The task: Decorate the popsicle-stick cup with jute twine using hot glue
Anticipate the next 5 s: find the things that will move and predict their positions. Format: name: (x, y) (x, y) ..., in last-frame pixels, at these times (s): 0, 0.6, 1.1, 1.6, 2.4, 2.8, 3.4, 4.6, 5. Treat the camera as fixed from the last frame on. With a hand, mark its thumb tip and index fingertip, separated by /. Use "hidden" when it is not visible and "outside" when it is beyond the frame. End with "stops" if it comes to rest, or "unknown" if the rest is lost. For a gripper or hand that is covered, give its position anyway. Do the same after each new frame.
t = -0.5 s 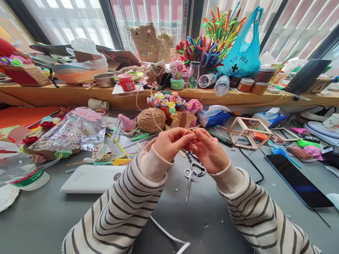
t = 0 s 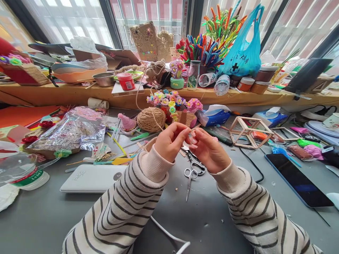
jute twine strand: (192, 130) (194, 130) (194, 130) (197, 133) (198, 137) (196, 140) (195, 130) (198, 131) (194, 129)
left hand: (197, 129)/(190, 133) (201, 136)/(196, 137) (195, 137)/(194, 136) (195, 139)/(193, 140) (193, 142)/(198, 139) (194, 139)/(196, 139) (189, 133)/(193, 132) (193, 136)/(196, 135) (191, 132)/(191, 131)
right hand: (195, 131)/(198, 135) (198, 130)/(198, 132) (197, 131)/(195, 132) (202, 129)/(201, 134) (197, 141)/(199, 143) (196, 147)/(197, 146) (204, 126)/(198, 132) (206, 125)/(204, 141) (198, 133)/(196, 126)

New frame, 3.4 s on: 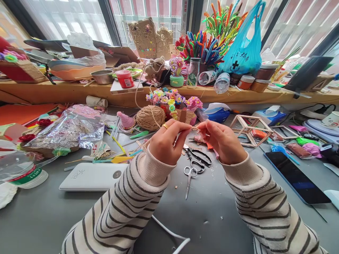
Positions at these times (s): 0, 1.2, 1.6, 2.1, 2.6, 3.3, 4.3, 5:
left hand: (188, 131)/(192, 130) (193, 134)/(195, 133) (190, 130)/(191, 128) (195, 135)/(195, 133) (196, 136)/(193, 133) (191, 136)/(195, 135) (192, 133)/(190, 134) (193, 135)/(192, 137)
right hand: (204, 124)/(197, 130) (205, 123)/(204, 139) (197, 131)/(195, 124) (203, 127)/(201, 128) (201, 128)/(201, 127) (195, 133)/(195, 120) (194, 132)/(194, 131) (193, 133)/(195, 132)

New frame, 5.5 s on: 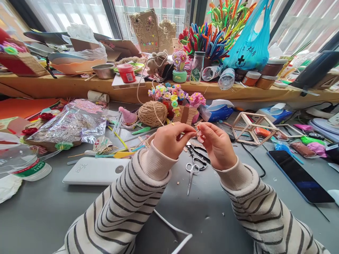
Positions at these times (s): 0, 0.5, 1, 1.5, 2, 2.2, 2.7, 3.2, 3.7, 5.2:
jute twine strand: (197, 130) (195, 130) (196, 131) (197, 130) (202, 128) (201, 127) (196, 125) (190, 125) stops
left hand: (196, 132)/(195, 134) (192, 133)/(192, 135) (195, 133)/(193, 134) (193, 133)/(193, 135) (207, 136)/(205, 144) (214, 135)/(210, 141) (204, 130)/(194, 128) (200, 127)/(187, 121) (200, 129)/(192, 125) (198, 129)/(182, 122)
right hand: (200, 125)/(199, 126) (199, 125)/(198, 126) (201, 125)/(200, 125) (201, 124)/(200, 126) (206, 121)/(204, 124) (207, 120)/(205, 123) (202, 126)/(199, 128) (200, 127)/(200, 129) (201, 127)/(200, 126) (202, 128)/(198, 127)

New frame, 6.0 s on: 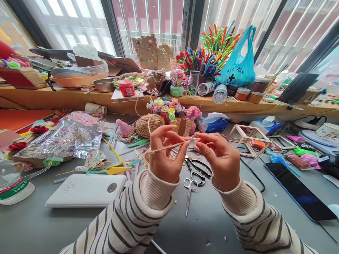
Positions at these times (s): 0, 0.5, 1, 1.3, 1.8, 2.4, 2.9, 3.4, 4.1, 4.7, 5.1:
jute twine strand: (184, 142) (184, 144) (185, 142) (187, 143) (187, 141) (187, 141) (188, 142) (186, 142) (185, 140) (186, 142) (184, 149)
left hand: (191, 143)/(175, 129) (191, 146)/(183, 132) (196, 145)/(182, 134) (200, 147)/(185, 136) (196, 144)/(181, 135) (196, 147)/(182, 136) (196, 147)/(185, 138) (196, 145)/(182, 137) (193, 142)/(179, 136) (194, 145)/(183, 137) (190, 145)/(197, 142)
right hand: (197, 145)/(196, 136) (198, 145)/(195, 143) (201, 141)/(198, 137) (203, 141)/(199, 146) (201, 139)/(197, 140) (198, 143)/(195, 141) (199, 146)/(193, 139) (198, 148)/(191, 138) (197, 147)/(192, 139) (198, 147)/(191, 141) (198, 146)/(191, 142)

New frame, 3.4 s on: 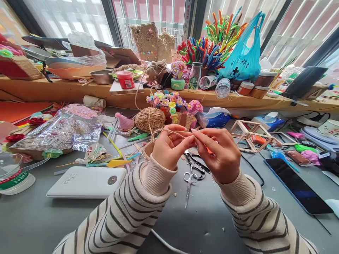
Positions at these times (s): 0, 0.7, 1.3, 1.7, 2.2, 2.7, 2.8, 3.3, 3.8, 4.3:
jute twine strand: (186, 135) (186, 134) (186, 135) (184, 143) (185, 145) (185, 138) (184, 138) (189, 137) stops
left hand: (197, 139)/(182, 130) (194, 136)/(180, 129) (195, 138)/(184, 131) (191, 139)/(198, 135) (189, 142)/(197, 135) (191, 138)/(192, 136) (191, 139)/(193, 137) (196, 140)/(194, 139) (200, 142)/(193, 136) (198, 142)/(187, 134)
right hand: (199, 142)/(192, 132) (198, 140)/(192, 132) (199, 141)/(192, 135) (198, 140)/(192, 136) (198, 141)/(192, 136) (198, 140)/(192, 138) (198, 140)/(192, 137) (196, 142)/(193, 137) (200, 137)/(199, 138) (199, 135)/(199, 139)

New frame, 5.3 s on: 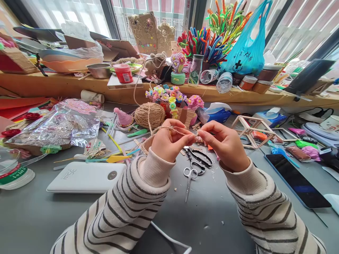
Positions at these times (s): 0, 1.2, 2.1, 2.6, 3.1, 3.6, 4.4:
left hand: (198, 137)/(183, 128) (208, 154)/(201, 137) (201, 137)/(184, 128) (199, 136)/(181, 129) (199, 137)/(185, 126) (199, 137)/(185, 128) (202, 137)/(186, 128)
right hand: (198, 133)/(200, 136) (203, 152)/(210, 157) (198, 144)/(201, 141) (199, 138)/(196, 137) (197, 141)/(196, 142) (198, 141)/(196, 139) (198, 138)/(197, 137)

